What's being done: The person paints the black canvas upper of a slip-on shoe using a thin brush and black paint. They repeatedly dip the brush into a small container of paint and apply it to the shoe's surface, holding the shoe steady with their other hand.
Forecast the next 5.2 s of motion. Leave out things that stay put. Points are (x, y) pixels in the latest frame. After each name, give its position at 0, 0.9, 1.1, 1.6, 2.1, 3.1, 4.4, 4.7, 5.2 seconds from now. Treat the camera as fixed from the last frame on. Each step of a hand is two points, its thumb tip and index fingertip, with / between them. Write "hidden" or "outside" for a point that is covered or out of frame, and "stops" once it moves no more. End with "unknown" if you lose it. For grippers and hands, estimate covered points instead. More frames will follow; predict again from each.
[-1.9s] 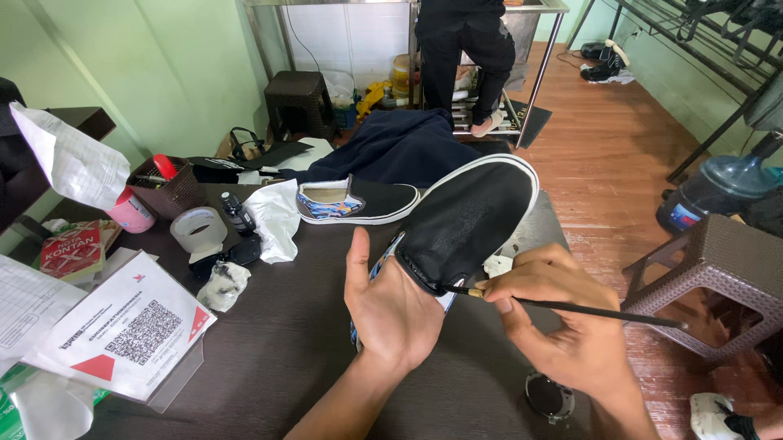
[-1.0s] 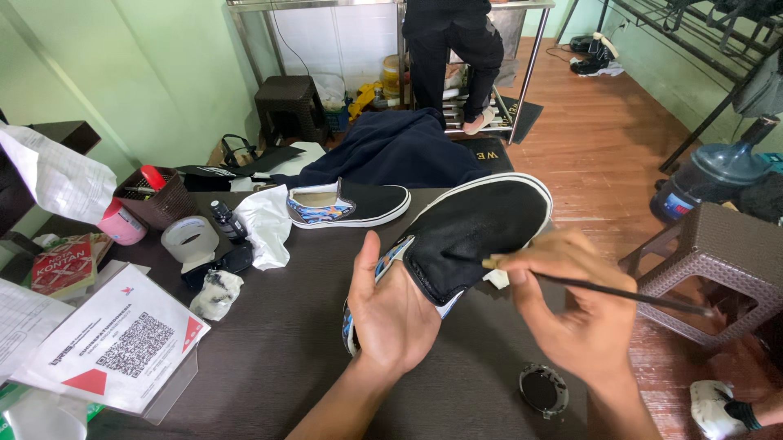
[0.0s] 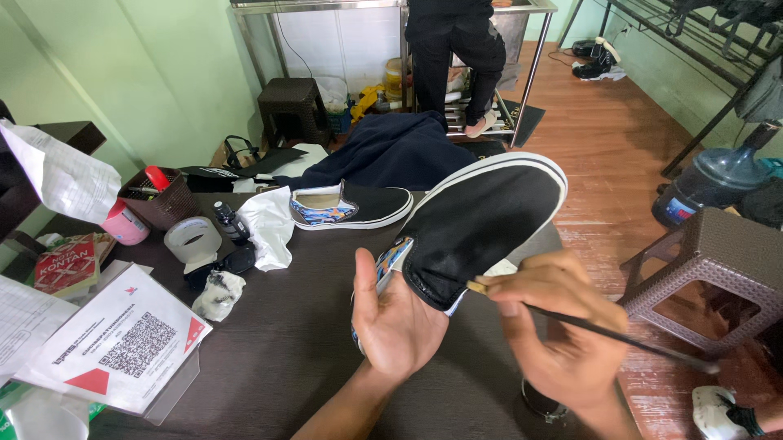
black slip-on shoe with flame-patterned heel: (460, 240) (456, 231) (454, 232) (459, 234) (459, 242) (449, 238) (451, 240) (440, 235) (449, 242)
thin black paintbrush: (565, 318) (575, 320) (605, 304) (596, 310) (599, 317) (593, 327) (594, 321) (584, 308) (538, 332)
left hand: (360, 252)/(449, 212) (348, 242)/(437, 205) (351, 241)/(436, 206) (351, 237)/(442, 209) (360, 225)/(445, 212) (353, 229)/(438, 207) (356, 234)/(444, 206) (349, 253)/(427, 214) (385, 269)/(452, 221)
right hand: (502, 293)/(493, 296) (498, 300)/(492, 302) (537, 273)/(528, 285) (522, 289)/(515, 293) (529, 292)/(520, 299) (522, 300)/(513, 304) (512, 302)/(506, 298) (528, 266)/(518, 276) (485, 302)/(470, 301)

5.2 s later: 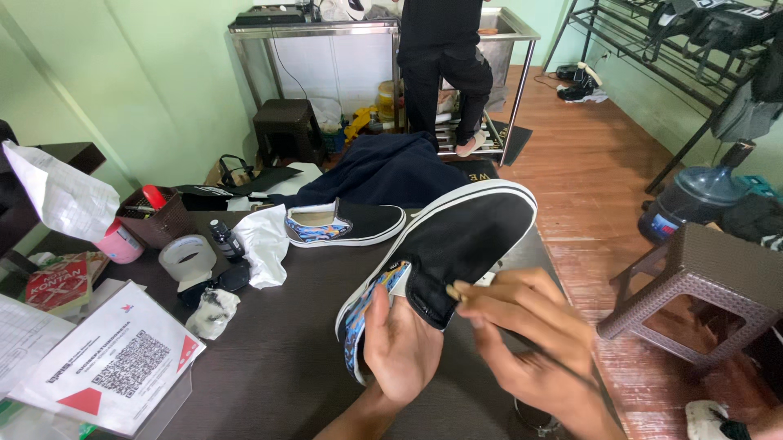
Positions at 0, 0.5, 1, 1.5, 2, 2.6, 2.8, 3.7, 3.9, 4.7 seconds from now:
black slip-on shoe with flame-patterned heel: (440, 257) (439, 252) (465, 259) (461, 253) (450, 249) (383, 252) (372, 244) (392, 261) (396, 262) (379, 246)
thin black paintbrush: (524, 340) (572, 333) (562, 348) (565, 361) (575, 341) (596, 421) (588, 436) outside outside outside
left hand: (379, 283)/(443, 237) (373, 287)/(442, 249) (353, 268)/(445, 233) (352, 265)/(445, 230) (341, 253)/(432, 220) (312, 214)/(368, 206) (308, 216)/(356, 208) (334, 228)/(380, 213) (333, 231)/(332, 248) (323, 231)/(366, 218)
right hand: (473, 312)/(460, 311) (501, 300)/(494, 304) (494, 322)/(482, 329) (496, 335)/(480, 330) (508, 328)/(493, 330) (602, 421)/(594, 416) (585, 438)/(579, 422) (570, 429)/(566, 428) (578, 425)/(572, 423) (607, 428)/(600, 427)

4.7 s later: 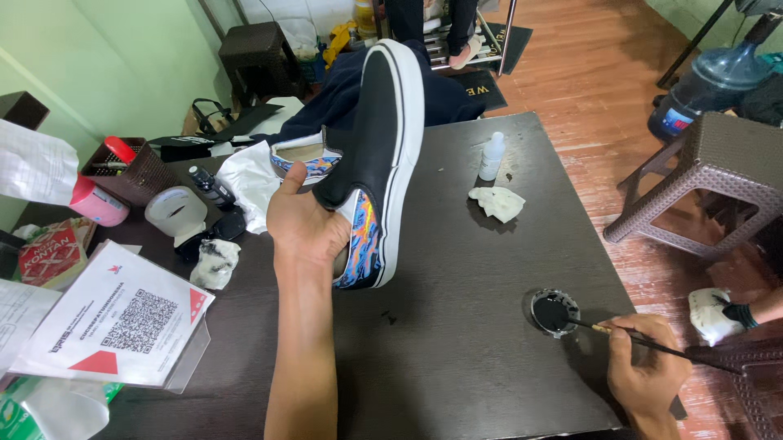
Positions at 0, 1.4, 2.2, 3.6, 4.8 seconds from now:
black slip-on shoe with flame-patterned heel: (371, 171) (390, 185) (405, 187) stops
thin black paintbrush: (642, 341) (694, 326) (578, 182) (540, 239) (577, 218)
left hand: (303, 161)/(351, 140) (313, 156)/(361, 136) (320, 157)/(372, 133) (315, 152)/(377, 135) (316, 152)/(381, 138)
right hand: (623, 326)/(616, 326) (672, 313)/(673, 307) (517, 184)/(521, 183) (471, 230)/(473, 228) (503, 193)/(506, 193)

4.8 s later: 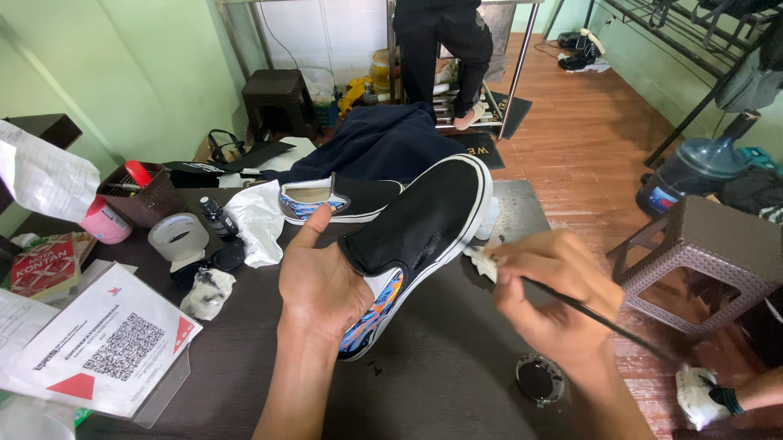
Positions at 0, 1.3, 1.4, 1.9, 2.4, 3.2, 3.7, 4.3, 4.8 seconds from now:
thin black paintbrush: (565, 299) (580, 292) (576, 299) (566, 295) (570, 306) (545, 308) (550, 291) (540, 300) (567, 289)
right hand: (500, 268)/(503, 268) (515, 262)/(519, 262) (507, 268)/(512, 268) (506, 263)/(514, 265) (509, 277)/(514, 269) (472, 291)/(475, 280) (496, 261)/(492, 257) (471, 284)/(473, 284) (494, 263)/(493, 261)

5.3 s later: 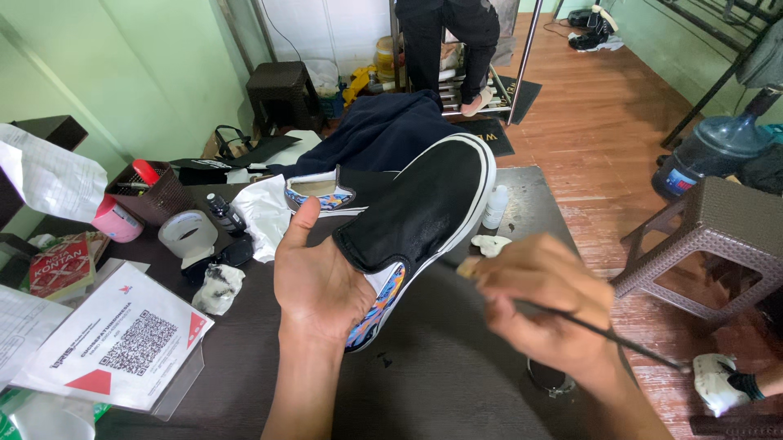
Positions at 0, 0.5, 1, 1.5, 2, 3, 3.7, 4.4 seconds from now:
thin black paintbrush: (557, 313) (536, 319) (543, 316) (535, 319) (552, 314) (556, 301) (548, 305) (542, 302)
left hand: (318, 201)/(375, 185) (317, 200)/(381, 188) (316, 202)/(384, 191) (314, 202)/(380, 185) (310, 202)/(379, 188) (318, 203)/(390, 193) (311, 203)/(387, 192) (311, 203)/(383, 191)
right hand: (486, 297)/(486, 286) (472, 309)/(467, 300) (477, 299)/(473, 295) (468, 302)/(466, 301) (479, 298)/(478, 296) (489, 283)/(491, 287) (477, 286)/(478, 292) (476, 289)/(474, 295)

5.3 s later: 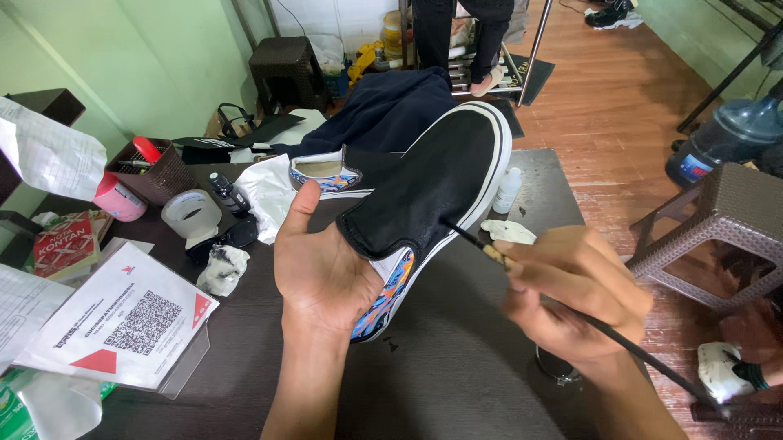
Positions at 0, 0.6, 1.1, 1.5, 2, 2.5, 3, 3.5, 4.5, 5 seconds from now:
black slip-on shoe with flame-patterned heel: (418, 205) (411, 203) (410, 202) (412, 200) (421, 224) (385, 263) (363, 295) (364, 279) (372, 291) (371, 287)
thin black paintbrush: (570, 309) (553, 330) (584, 302) (573, 257) outside outside outside outside (679, 161) (752, 217)
left hand: (317, 185)/(394, 173) (311, 183)/(388, 167) (313, 185)/(387, 164) (313, 181)/(398, 159) (362, 187)/(412, 165) (381, 181)/(359, 194) (374, 184)/(369, 263) (325, 208)/(365, 235) (319, 293)/(307, 317) (329, 312)/(330, 324)
right hand: (515, 278)/(516, 272) (478, 315)/(481, 299) (512, 264)/(514, 252) (526, 227)/(520, 225) outside outside outside outside (735, 202)/(679, 218) (779, 232)/(750, 213)

